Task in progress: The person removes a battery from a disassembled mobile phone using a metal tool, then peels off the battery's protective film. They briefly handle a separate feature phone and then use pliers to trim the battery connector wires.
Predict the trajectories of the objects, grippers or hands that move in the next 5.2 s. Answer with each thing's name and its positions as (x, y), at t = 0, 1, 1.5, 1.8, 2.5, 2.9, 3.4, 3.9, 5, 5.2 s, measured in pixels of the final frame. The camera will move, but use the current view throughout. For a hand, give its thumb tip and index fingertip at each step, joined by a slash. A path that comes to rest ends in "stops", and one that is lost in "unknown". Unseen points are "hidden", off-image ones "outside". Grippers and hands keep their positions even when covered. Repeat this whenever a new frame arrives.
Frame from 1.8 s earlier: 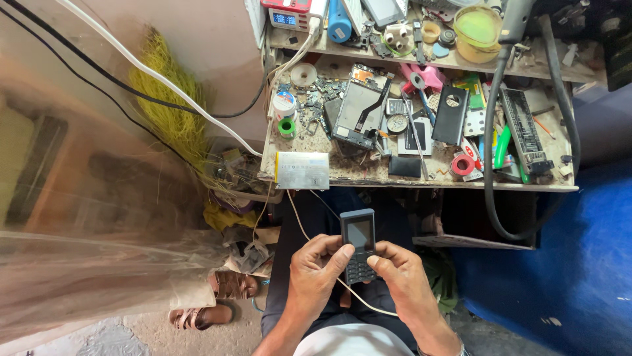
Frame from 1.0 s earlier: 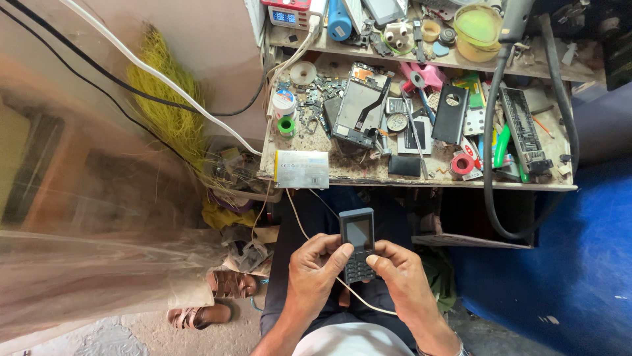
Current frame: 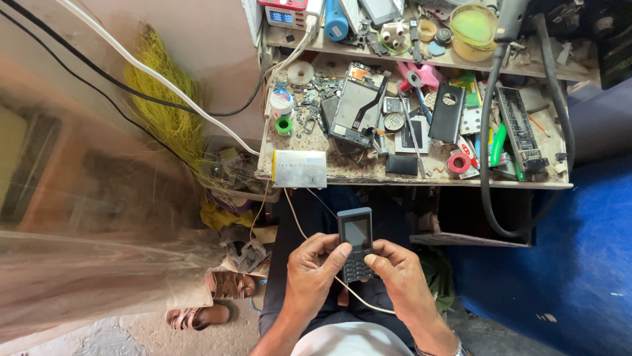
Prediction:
black keypad feature phone: (355, 244) (354, 244) (352, 252) (348, 255) (357, 265) (402, 251) (403, 278) (382, 283) (273, 258) (243, 249)
left hand: (346, 248)/(350, 244) (346, 247)/(349, 242) (354, 251)/(351, 246) (346, 235)/(351, 242) (346, 240)/(352, 255) (336, 255)/(344, 257) (359, 295)/(363, 297) (372, 291)/(378, 287) (267, 256)/(273, 244) (236, 248)/(246, 238)
right hand: (369, 258)/(359, 255) (368, 260)/(357, 252) (364, 256)/(356, 251) (360, 261)/(353, 253) (368, 269)/(359, 265) (412, 257)/(400, 251) (418, 286)/(404, 269) (394, 290)/(384, 270) (332, 208)/(322, 205) (320, 176)/(307, 183)

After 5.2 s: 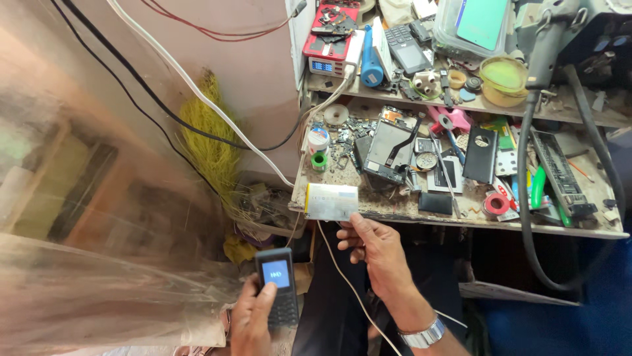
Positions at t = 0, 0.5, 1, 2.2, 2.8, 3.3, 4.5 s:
black keypad feature phone: (278, 287) (295, 211) (298, 200) (310, 200) stops
flat silver battery with yellow edge: (332, 202) (397, 262) (413, 280) (397, 306) (402, 309) (409, 310) (331, 307)
left hand: (270, 285)/(280, 276) (290, 206)/(278, 179) (295, 195)/(276, 191) (388, 303)/(391, 298) (393, 310)/(398, 301) (399, 315)/(401, 305) (336, 307)/(330, 280)
right hand: (357, 217)/(343, 224) (426, 284)/(413, 284) (443, 303)/(428, 303) (419, 330)/(404, 318) (430, 325)/(438, 296) (432, 324)/(439, 303) (570, 234)/(592, 209)

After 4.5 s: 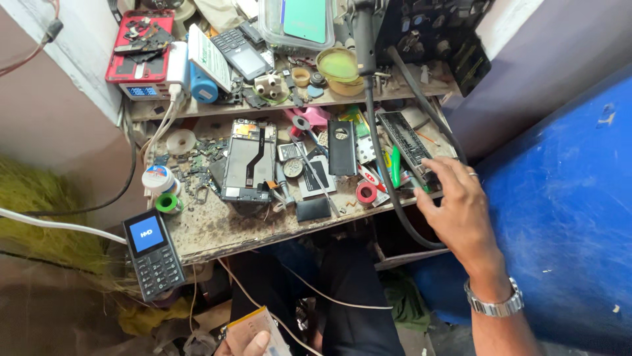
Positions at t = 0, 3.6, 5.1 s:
flat silver battery with yellow edge: (257, 336) hidden (251, 355)
green-handled cutting pliers: (399, 167) (393, 154) outside
left hand: (263, 332)/(252, 305) (264, 300)/(258, 286) (249, 350)/(261, 340)
right hand: (420, 189)/(428, 162) (378, 147)/(403, 127) outside

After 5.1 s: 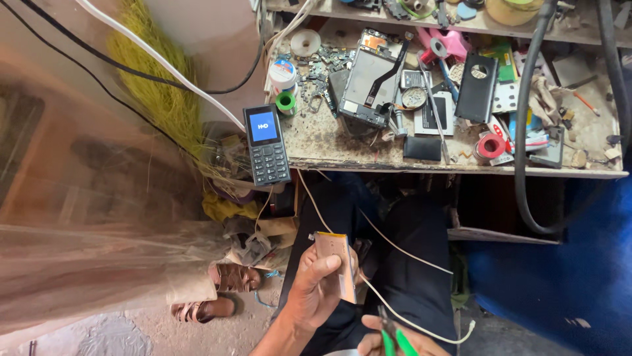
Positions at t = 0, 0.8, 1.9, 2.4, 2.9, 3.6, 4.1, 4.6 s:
flat silver battery with yellow edge: (336, 265) (339, 270) (338, 275) stops
green-handled cutting pliers: (394, 338) (381, 290) (375, 299) (389, 296) (387, 302) (378, 304) stops
left hand: (335, 260)/(345, 256) (345, 266)/(346, 253) (347, 274)/(348, 266) (334, 267)/(346, 260) (341, 273)/(343, 261) (346, 272)/(334, 261) stops
right hand: (416, 350)/(371, 326) (373, 295)/(367, 263) (364, 297)/(373, 264) (376, 299)/(373, 262) (364, 305)/(364, 273) (360, 301)/(366, 267) stops

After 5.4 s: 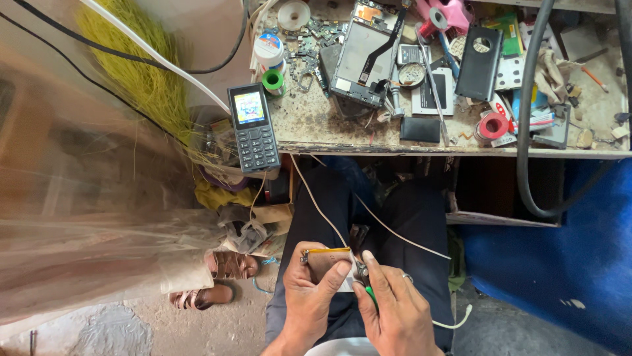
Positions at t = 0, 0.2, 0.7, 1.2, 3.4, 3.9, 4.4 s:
flat silver battery with yellow edge: (331, 270) (331, 270) (332, 269) (339, 270) hidden hidden (359, 256)
green-handled cutting pliers: (368, 290) (368, 288) (367, 286) (387, 294) hidden hidden (408, 246)
left hand: (344, 266)/(331, 255) (345, 266)/(332, 256) (346, 264)/(333, 257) (340, 259)/(340, 233) (343, 249)/(345, 235) (344, 257)/(347, 238) unknown
right hand: (355, 284)/(370, 251) (355, 282)/(371, 250) (355, 279)/(373, 248) (365, 294)/(368, 260) unknown

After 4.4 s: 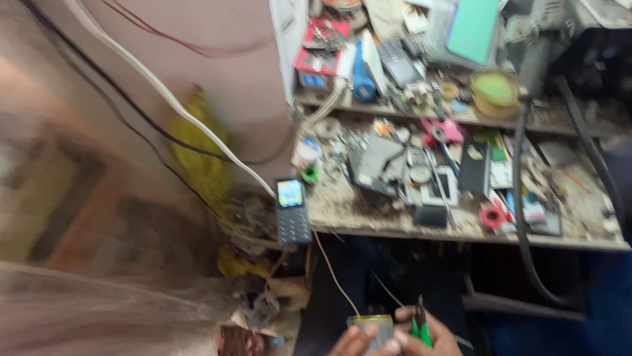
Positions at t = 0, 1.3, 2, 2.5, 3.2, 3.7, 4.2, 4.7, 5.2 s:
flat silver battery with yellow edge: (371, 333) (367, 336) (368, 337) (358, 334) (356, 338) (357, 337) (350, 329) (351, 330) (352, 335)
green-handled cutting pliers: (421, 326) (407, 346) (408, 347) (404, 346) (395, 352) (405, 353) outside (399, 354) (400, 350)
right hand: (398, 331)/(398, 312) (384, 346)/(381, 331) (385, 348)/(381, 333) (386, 347)/(377, 329) (381, 350)/(371, 331) (394, 331)/(377, 326) outside/(369, 343) (391, 352)/(380, 330) (382, 348)/(377, 321)

